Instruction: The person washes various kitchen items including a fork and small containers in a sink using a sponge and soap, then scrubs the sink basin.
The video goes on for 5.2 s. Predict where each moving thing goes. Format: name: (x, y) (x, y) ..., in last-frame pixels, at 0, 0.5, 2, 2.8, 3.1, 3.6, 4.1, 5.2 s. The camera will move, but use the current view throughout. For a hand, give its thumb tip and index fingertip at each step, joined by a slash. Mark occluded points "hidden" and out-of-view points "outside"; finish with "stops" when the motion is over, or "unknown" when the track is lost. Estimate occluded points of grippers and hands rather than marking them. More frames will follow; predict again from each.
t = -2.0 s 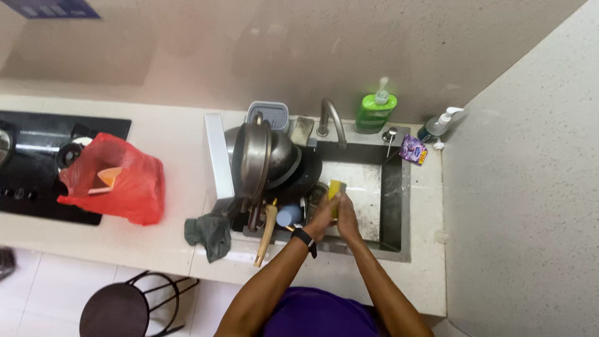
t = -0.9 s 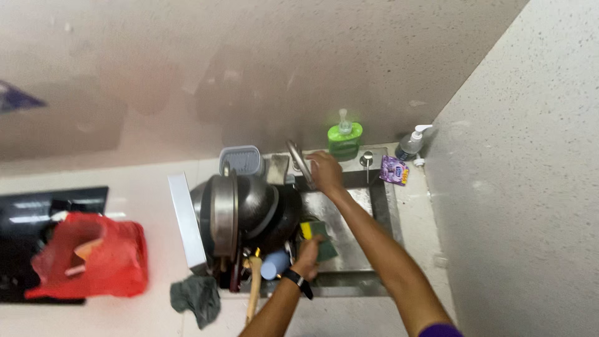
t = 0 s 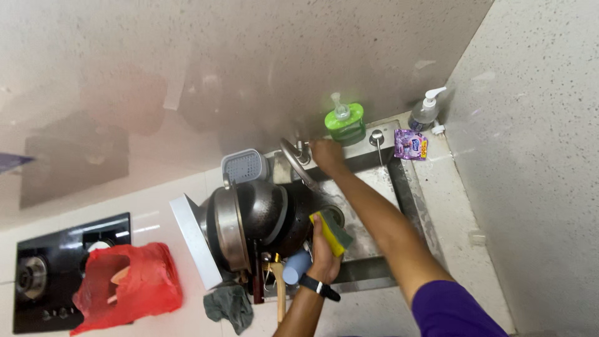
yellow and green sponge: (331, 232) (341, 200) hidden (363, 214) (352, 210) (362, 220) (364, 224) (372, 243)
left hand: (316, 217)/(334, 216) (340, 190)/(350, 187) (335, 209)/(342, 213) (300, 198)/(300, 191) (287, 147)/(286, 142) (313, 138)/(278, 138) (306, 138)/(294, 143) (353, 237)/(361, 228)
right hand: (310, 143)/(314, 147) (347, 207)/(346, 198) (337, 187)/(327, 198) (359, 204)/(374, 193) (347, 211)/(353, 205) (358, 216)/(361, 213) (362, 215)/(359, 214) (362, 252)/(378, 232)

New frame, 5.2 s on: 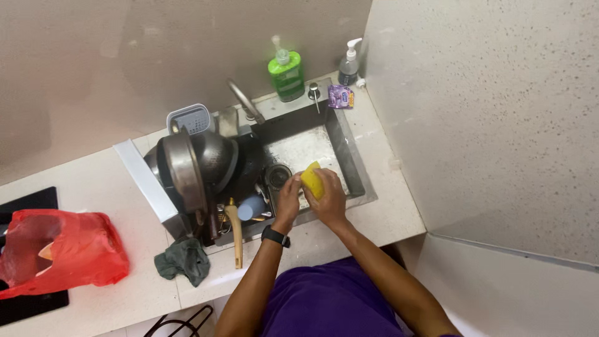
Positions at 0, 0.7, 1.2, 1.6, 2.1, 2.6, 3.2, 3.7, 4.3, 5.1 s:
yellow and green sponge: (313, 181) (316, 143) (314, 133) (313, 137) (313, 139) (309, 172) (325, 187) (324, 173) (314, 171) (322, 193)
purple plastic wrapper: (341, 96) (341, 96) (341, 96) (341, 96) (341, 96) (338, 104) (303, 139) (277, 168) (289, 179) (292, 194)
left hand: (297, 177)/(303, 172) (304, 134)/(304, 131) (314, 91)/(311, 95) (313, 97)/(311, 96) (313, 96)/(312, 97) (333, 110)/(339, 104) (309, 149)/(304, 139) (287, 167)/(282, 167) (284, 180)/(284, 175) (291, 198)/(291, 193)
right hand: (305, 187)/(317, 170) (330, 130)/(315, 128) (328, 123)/(312, 119) (326, 127)/(310, 125) (328, 130)/(312, 127) (321, 162)/(308, 160) (340, 176)/(323, 175) (320, 167)/(328, 163) (310, 168)/(314, 166) (320, 187)/(325, 180)

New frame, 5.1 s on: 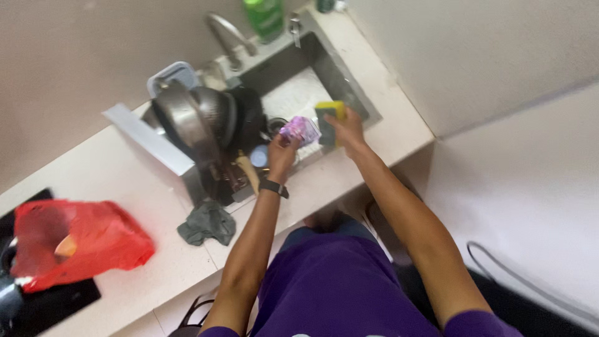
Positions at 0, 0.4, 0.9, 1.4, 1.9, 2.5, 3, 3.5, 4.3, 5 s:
yellow and green sponge: (329, 122) (324, 112) (283, 93) (243, 105) (289, 119) (295, 92) (295, 97) (297, 110) (299, 101) (299, 162)
purple plastic wrapper: (299, 131) (284, 131) (41, 228) hidden hidden hidden hidden hidden hidden hidden
left hand: (299, 136)/(297, 134) (284, 143)/(280, 139) (53, 233)/(50, 231) (33, 236)/(31, 233) (276, 134)/(271, 123) (302, 127)/(303, 123) (295, 123)/(296, 121) (301, 116)/(298, 116) (300, 126)/(298, 123) (279, 148)/(279, 144)
right hand: (326, 116)/(329, 109) (324, 107)/(325, 101) (278, 85)/(281, 77) (243, 96)/(243, 89) (284, 107)/(278, 106) (295, 63)/(290, 81) (292, 78)/(286, 81) (293, 93)/(285, 106) (292, 93)/(289, 101) (308, 160)/(300, 156)

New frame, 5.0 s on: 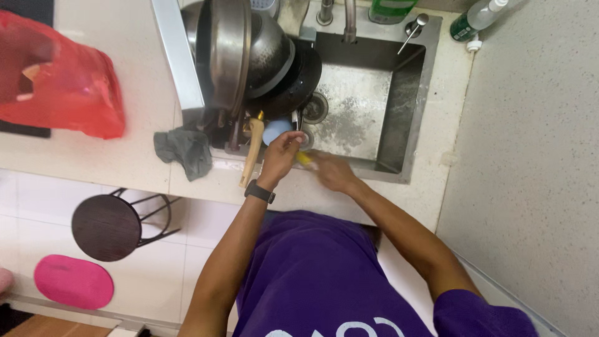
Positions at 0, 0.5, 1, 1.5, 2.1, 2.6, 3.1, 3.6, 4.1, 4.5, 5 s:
yellow and green sponge: (306, 159) (328, 160) (393, 148) (411, 73) (379, 126) (352, 88) hidden hidden hidden hidden hidden
left hand: (298, 141)/(302, 135) (302, 168)/(304, 163) (353, 165)/(348, 169) (352, 166)/(344, 168) (352, 167)/(342, 170) (350, 171)/(338, 177) (351, 172)/(339, 177) (350, 170)/(344, 171) (338, 176)/(331, 171) (336, 175)/(330, 171) (340, 181)/(334, 171)
right hand: (315, 165)/(312, 154) (334, 176)/(338, 166) (395, 157)/(396, 152) (405, 110)/(403, 96) (377, 134)/(378, 117) (340, 106)/(348, 87) (333, 117)/(339, 95) (300, 100)/(301, 78) (282, 129)/(274, 110) (302, 151)/(288, 134) (319, 96)/(315, 74)

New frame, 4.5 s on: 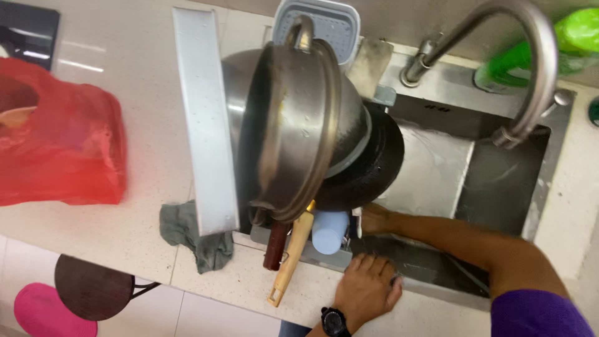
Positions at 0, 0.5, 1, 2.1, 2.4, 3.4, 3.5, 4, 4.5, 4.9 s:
yellow and green sponge: hidden hidden (404, 173) (363, 213) (369, 220) hidden hidden (410, 201) (408, 244) (386, 247)
left hand: (399, 284)/(388, 273) (399, 287)/(390, 268) (401, 285)/(392, 274) (400, 283)/(390, 273) (390, 264)/(379, 271) (378, 268)/(372, 269) (378, 268)/(373, 269) (386, 265)/(378, 268) (388, 263)/(379, 263) (387, 259)/(386, 232)
right hand: (341, 222)/(325, 199) (366, 154)/(365, 128) (391, 189)/(395, 162) (364, 232)/(353, 221) (376, 236)/(359, 230) (328, 152)/(327, 143) (347, 140)/(346, 130) (410, 215)/(415, 208) (402, 245)/(411, 244) (385, 252)/(380, 247)

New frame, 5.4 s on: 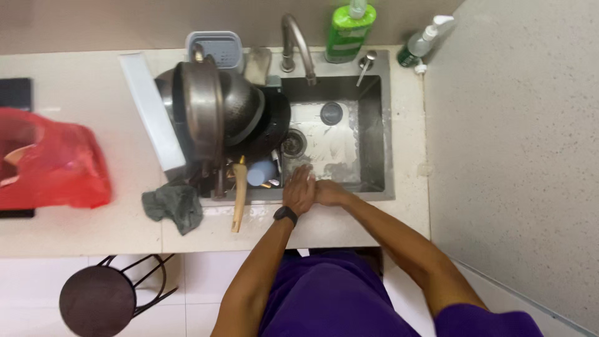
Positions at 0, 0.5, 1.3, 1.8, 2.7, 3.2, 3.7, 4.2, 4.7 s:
yellow and green sponge: (344, 151) (367, 107) (366, 170) (347, 169) (308, 165) (309, 168) (308, 171) (312, 174) (323, 133)
left hand: (312, 178)/(310, 167) (317, 182)/(316, 181) (315, 187)/(313, 185) (312, 182)/(312, 181) (309, 150)/(310, 151) (301, 156)/(310, 156) (296, 161)/(305, 159) (301, 159)/(310, 160) (309, 120)/(323, 115)
right hand: (323, 196)/(324, 194) (364, 127)/(366, 119) (367, 182)/(372, 181) (360, 188)/(365, 187) (317, 118)/(319, 119) (291, 38)/(286, 32) (303, 46)/(301, 45) (302, 71)/(299, 70) (320, 91)/(318, 81)

